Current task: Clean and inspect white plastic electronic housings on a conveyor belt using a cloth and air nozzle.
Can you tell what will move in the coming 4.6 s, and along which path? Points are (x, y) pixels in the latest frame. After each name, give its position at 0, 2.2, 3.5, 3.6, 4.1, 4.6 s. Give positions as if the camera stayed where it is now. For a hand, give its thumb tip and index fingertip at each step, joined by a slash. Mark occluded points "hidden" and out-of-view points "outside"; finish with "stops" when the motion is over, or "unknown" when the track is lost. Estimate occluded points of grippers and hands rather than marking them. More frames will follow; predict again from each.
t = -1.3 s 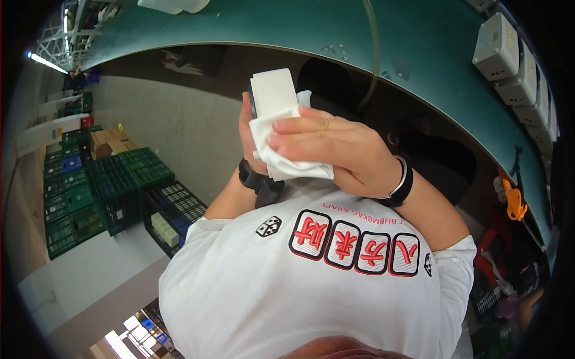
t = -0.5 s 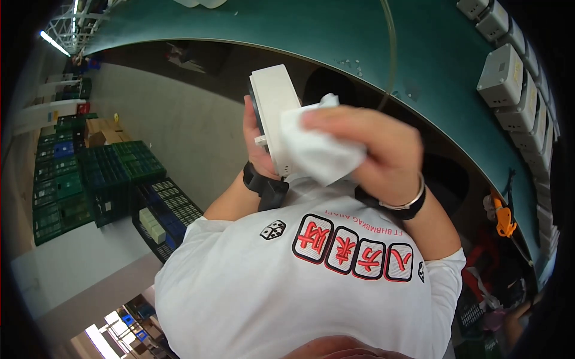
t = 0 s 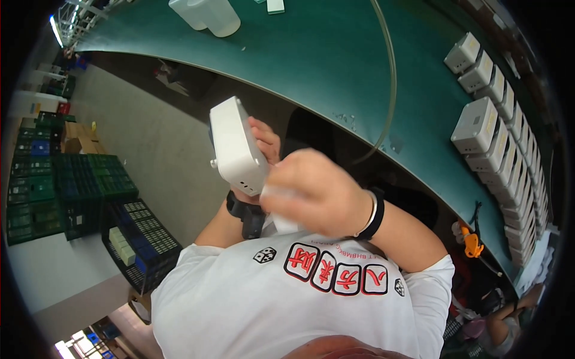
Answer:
white record-player-style housing: (238, 145) (205, 87) (340, 96) (416, 119) (450, 97) (459, 100)
white cloth: (283, 215) hidden (397, 152) (421, 173) (446, 205) (455, 193)
white and green buffing block: hidden (255, 97) hidden hidden hidden (313, 39)
left hand: (232, 132)/(249, 121) (179, 90)/(202, 69) (275, 63)/(313, 47) (382, 59)/(395, 60) (467, 91)/(446, 65) outside
right hand: (282, 211)/(267, 211) (278, 129)/(251, 87) (392, 158)/(400, 133) (415, 173)/(426, 151) (447, 201)/(456, 191) (458, 192)/(461, 188)

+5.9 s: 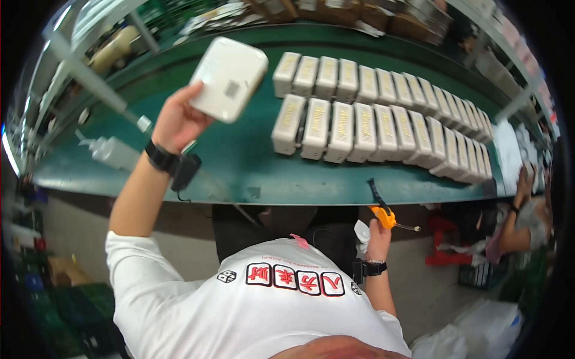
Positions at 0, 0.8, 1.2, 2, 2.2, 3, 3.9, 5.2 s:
white record-player-style housing: (228, 79) (155, 193) (151, 201) (150, 216) (134, 225) (138, 213) (244, 93) (245, 87)
white cloth: (362, 233) (356, 200) hidden hidden hidden hidden (384, 213) (384, 211)
orange air blow gun: (384, 216) (371, 152) (235, 197) (249, 198) (246, 197) (247, 219) (410, 177) (403, 181)
left hand: (195, 82)/(211, 79) (133, 203)/(141, 189) (134, 210)/(132, 198) (148, 233)/(141, 207) (133, 230)/(142, 210) (127, 229)/(134, 218) (232, 102)/(245, 95) (244, 99)/(248, 67)
right hand: (374, 220)/(376, 213) (365, 167)/(350, 143) (243, 212)/(260, 201) (251, 212)/(267, 198) (251, 213)/(266, 200) (255, 233)/(264, 217) (409, 183)/(389, 181) (408, 188)/(388, 187)

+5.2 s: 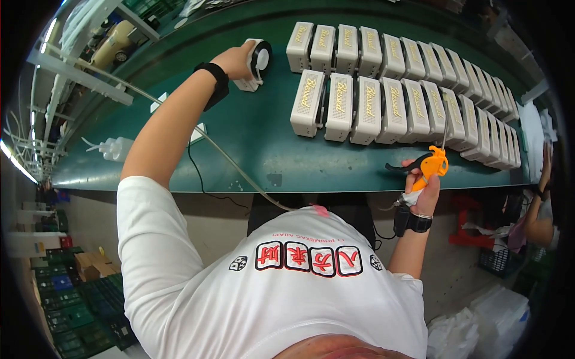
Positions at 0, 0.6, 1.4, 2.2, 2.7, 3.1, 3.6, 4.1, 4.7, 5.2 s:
white record-player-style housing: (308, 102) (308, 102) (308, 102) (308, 102) (308, 102) (308, 102) (312, 103) (319, 105) stops
white record-player-style housing: (253, 65) (282, 41) (281, 46) (294, 46) (293, 46) (293, 51) stops
white record-player-style housing: hidden hidden (148, 61) (148, 61) (148, 61) (148, 61) (148, 61) (148, 61) (148, 61) (166, 47)
orange air blow gun: (432, 164) (424, 163) (422, 164) (420, 161) (423, 162) (424, 164) (424, 164) (425, 162) (429, 165) (435, 173)
left hand: (254, 77)/(254, 42) (280, 56)/(275, 30) (283, 70)/(275, 41) (296, 68)/(288, 42) (295, 72)/(285, 46) (283, 120)/(282, 85) (316, 137)/(308, 105) (323, 142)/(317, 109) (186, 52)/(186, 55) (171, 57)/(178, 58)
right hand: (438, 174)/(416, 170) (422, 171)/(407, 170) (420, 174)/(406, 170) (419, 171)/(403, 168) (421, 172)/(407, 168) (422, 174)/(408, 168) (423, 175)/(408, 169) (422, 173)/(408, 167) (429, 175)/(414, 170) (435, 185)/(417, 180)

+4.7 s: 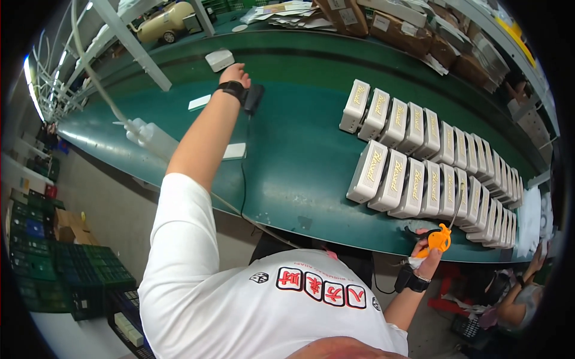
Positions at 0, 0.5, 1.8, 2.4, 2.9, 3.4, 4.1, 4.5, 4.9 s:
white record-player-style housing: (219, 60) (231, 52) (206, 235) (179, 247) (186, 247) (176, 250) (173, 241) (161, 255) (182, 254)
orange air blow gun: (438, 240) (441, 243) (364, 266) (283, 260) (277, 256) (280, 247) (278, 258) (293, 256) (304, 265)
left hand: (243, 63)/(241, 66) (221, 60)/(227, 64) (177, 218)/(197, 199) (168, 250)/(167, 236) (185, 257)/(177, 240) (167, 260)/(178, 243) (165, 252)/(177, 240) (170, 251)/(178, 254) (171, 254)/(190, 249)
right hand: (437, 248)/(424, 241) (439, 257)/(423, 249) (366, 276)/(364, 251) (297, 265)/(308, 250) (290, 268)/(302, 253) (292, 257)/(307, 248) (289, 270)/(303, 256) (304, 267)/(315, 253) (314, 277)/(316, 258)

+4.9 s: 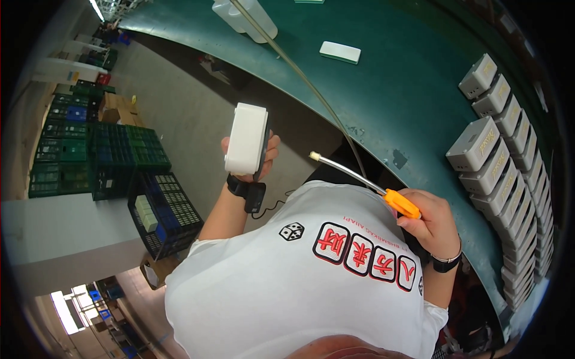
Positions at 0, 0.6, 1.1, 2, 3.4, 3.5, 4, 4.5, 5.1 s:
white record-player-style housing: (247, 140) (329, 142) (360, 132) (400, 99) (355, 96) (351, 97) (358, 95) (356, 98) (365, 93)
white cloth: hidden (455, 263) (417, 269) (419, 134) (406, 113) (407, 116) (410, 127) hidden hidden
orange air blow gun: (402, 204) (479, 274) (465, 268) stops
white and green buffing block: (340, 52) (340, 52) (340, 52) (340, 52) (389, 66) (375, 86) (400, 94) (394, 99) (423, 102)
left hand: (230, 138)/(256, 138) (315, 111)/(356, 125) (345, 104)/(375, 129) (303, 78)/(316, 70) (354, 117)/(346, 77) (356, 119)/(351, 80) (359, 119)/(357, 78) (361, 119)/(362, 79) (362, 115)/(357, 75)
right hand: (396, 223)/(399, 203) (474, 259)/(474, 253) (444, 251)/(440, 251) (398, 128)/(423, 91) (412, 97)/(398, 67) (397, 117)/(376, 90) (418, 124)/(400, 95) (413, 129)/(395, 100) (433, 132)/(421, 99)

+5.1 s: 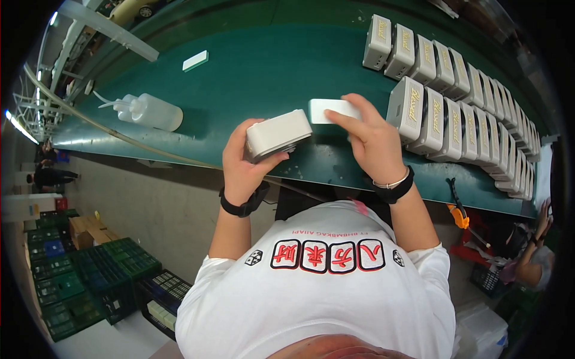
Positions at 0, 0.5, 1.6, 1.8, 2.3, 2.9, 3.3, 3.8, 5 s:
white record-player-style housing: (279, 135) (262, 128) (263, 129) (253, 130) (221, 149) (230, 192) (185, 206) (191, 181) (379, 91)
white cloth: hidden (348, 152) (442, 216) (471, 224) hidden hidden hidden hidden hidden
orange air blow gun: (459, 216) (459, 216) (469, 217) (506, 235) (368, 203) (368, 207) (361, 220) (370, 220) (490, 208)
white and green buffing block: (333, 111) (338, 118) (340, 124) stops
left hand: (287, 156)/(263, 123) (267, 142)/(242, 116) (231, 130)/(249, 119) (221, 133)/(241, 118) (205, 161)/(197, 138) (222, 213)/(215, 169) (182, 200)/(198, 168) (169, 199)/(162, 177) (387, 95)/(371, 64)
right hand: (358, 130)/(329, 111) (353, 136)/(342, 120) (464, 215)/(465, 210) (499, 233)/(505, 221) (378, 221)/(384, 206) (377, 223)/(385, 208) (365, 233)/(376, 216) (375, 236)/(385, 219) (489, 212)/(479, 202)

